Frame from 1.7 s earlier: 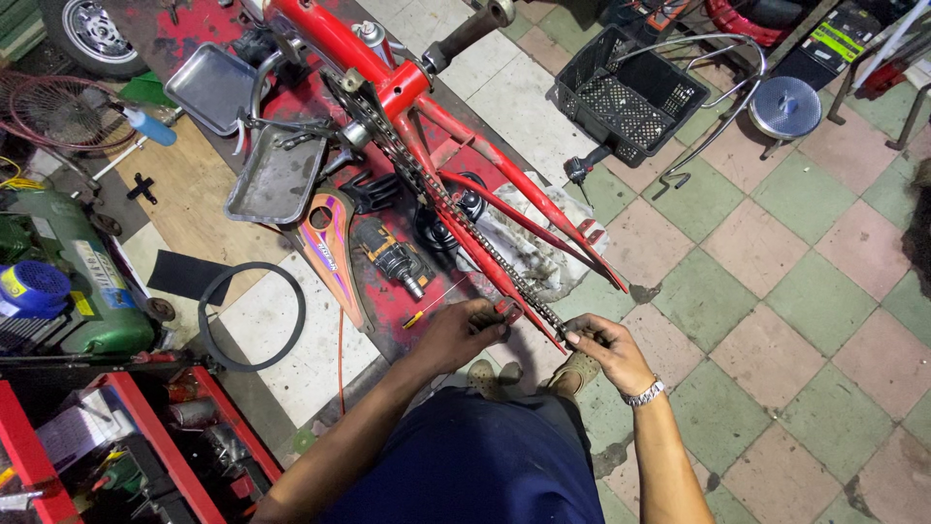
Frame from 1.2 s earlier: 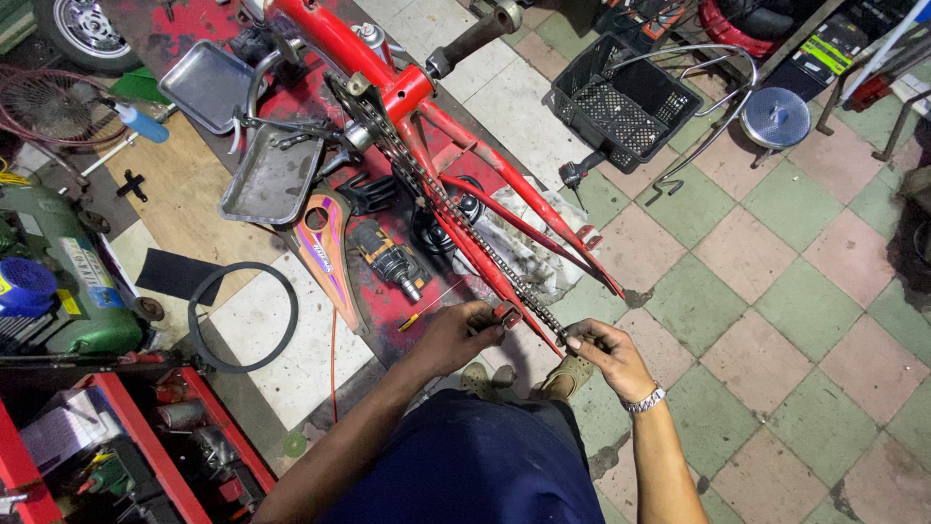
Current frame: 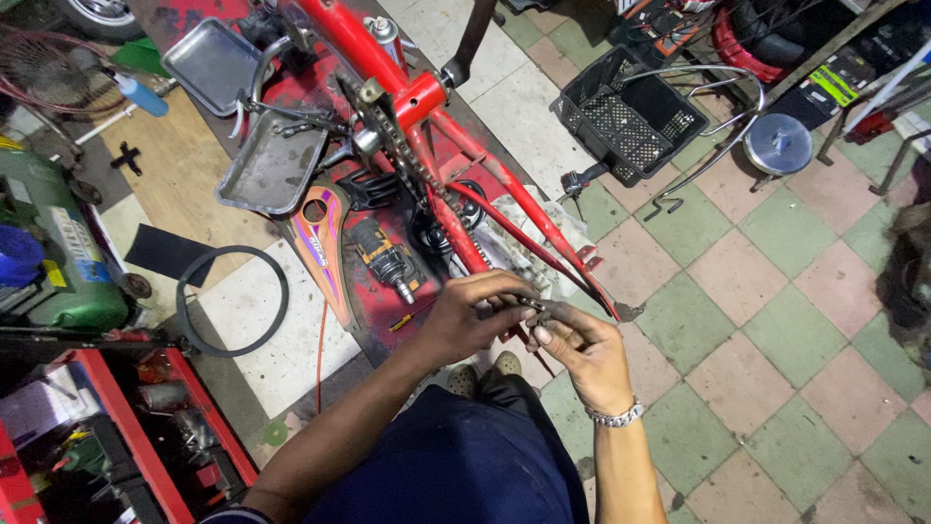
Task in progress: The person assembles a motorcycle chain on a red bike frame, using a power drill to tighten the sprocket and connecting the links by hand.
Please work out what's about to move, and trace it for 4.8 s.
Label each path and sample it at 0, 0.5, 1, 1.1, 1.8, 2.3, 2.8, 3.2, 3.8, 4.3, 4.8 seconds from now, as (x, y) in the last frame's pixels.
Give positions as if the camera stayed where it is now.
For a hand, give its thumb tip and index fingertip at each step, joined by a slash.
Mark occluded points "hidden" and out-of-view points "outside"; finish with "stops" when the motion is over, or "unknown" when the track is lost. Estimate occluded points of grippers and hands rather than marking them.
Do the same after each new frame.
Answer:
metal roller chain: (445, 204) (461, 196) (452, 196) (445, 196) (483, 207) (472, 203) (442, 189) stops
left hand: (527, 315)/(529, 291) (557, 291)/(560, 269) (533, 288)/(538, 264) (525, 289)/(529, 266) (380, 328)/(379, 322) (375, 286)/(378, 283) (375, 294)/(371, 288) (431, 297)/(439, 278) (515, 284)/(537, 249) (510, 292)/(533, 260) (532, 295)/(541, 273)
right hand: (540, 335)/(536, 308) (572, 286)/(562, 285) (543, 298)/(536, 296) (543, 297)/(537, 300) (523, 301)/(527, 306) (512, 296)/(513, 297) (521, 279)/(513, 279) (535, 282)/(516, 289) (538, 289)/(519, 287) (534, 294)/(523, 287) (575, 289)/(557, 284)

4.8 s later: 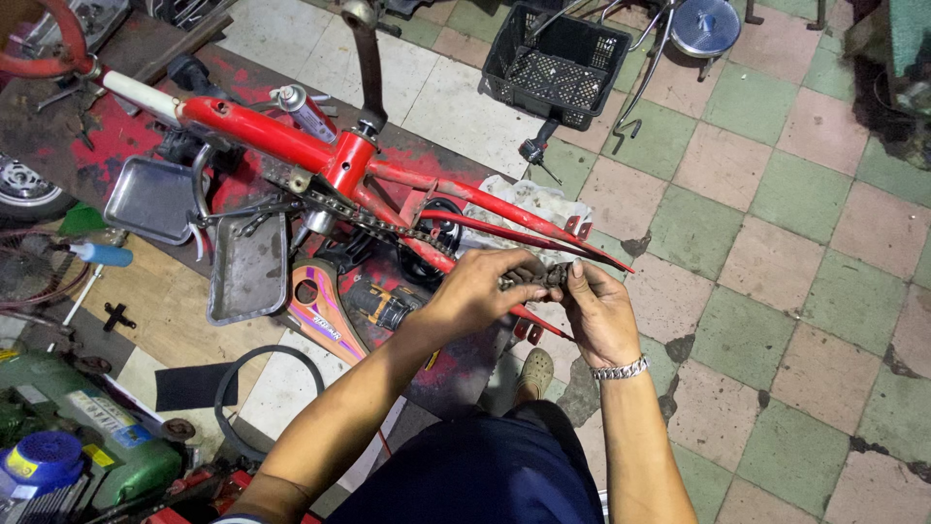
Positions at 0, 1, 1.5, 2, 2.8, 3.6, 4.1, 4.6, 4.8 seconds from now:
metal roller chain: (410, 234) (418, 230) (419, 230) (423, 232) (451, 218) (437, 218) (415, 224) (437, 230) (440, 229)
left hand: (539, 294)/(538, 269) (551, 284)/(553, 260) (542, 279)/(551, 259) (531, 281)/(545, 253) (389, 343)/(389, 341) (393, 335)/(394, 333) (447, 385)/(448, 373) (549, 306)/(548, 292) (546, 304)/(542, 290)
right hand: (576, 268)/(557, 269) (567, 269)/(563, 265) (565, 292)/(560, 276) (558, 294)/(566, 277) (548, 296)/(555, 284) (534, 301)/(538, 290) (558, 295)/(561, 282) (569, 304)/(571, 286) (568, 303)/(570, 285)

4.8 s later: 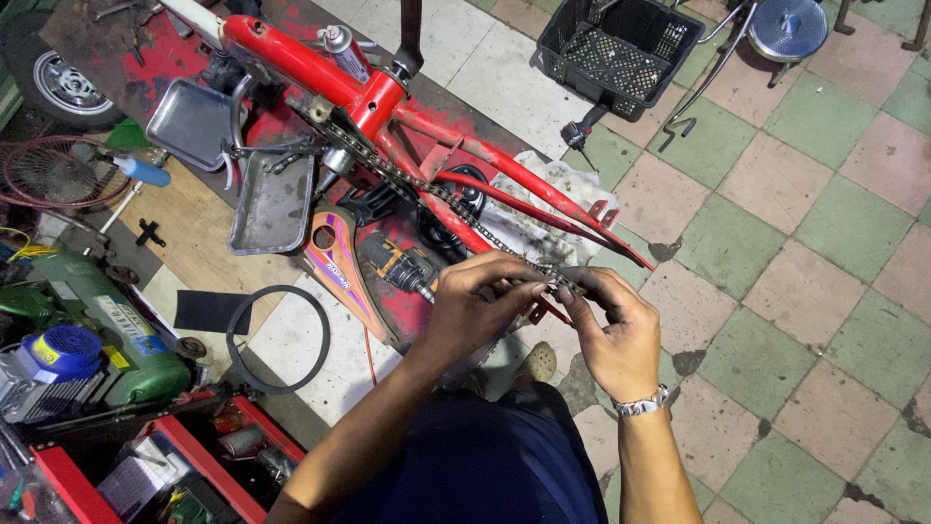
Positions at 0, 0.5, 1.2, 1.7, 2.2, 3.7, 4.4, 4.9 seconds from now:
metal roller chain: (441, 195) (433, 190) (424, 188) (426, 191) (426, 190) (450, 191) (447, 195) (482, 194)
left hand: (538, 291)/(537, 275) (539, 290)/(540, 260) (534, 281)/(552, 262) (538, 283)/(556, 265) (531, 287)/(556, 267) (545, 266)/(545, 258) (412, 328)/(418, 322) (400, 307)/(398, 309)
right hand: (563, 293)/(569, 275) (556, 293)/(567, 277) (570, 292)/(574, 274) (573, 292)/(575, 274) (567, 295)/(569, 277) (565, 282)/(560, 274) (554, 268)/(542, 264) (534, 291)/(534, 273)

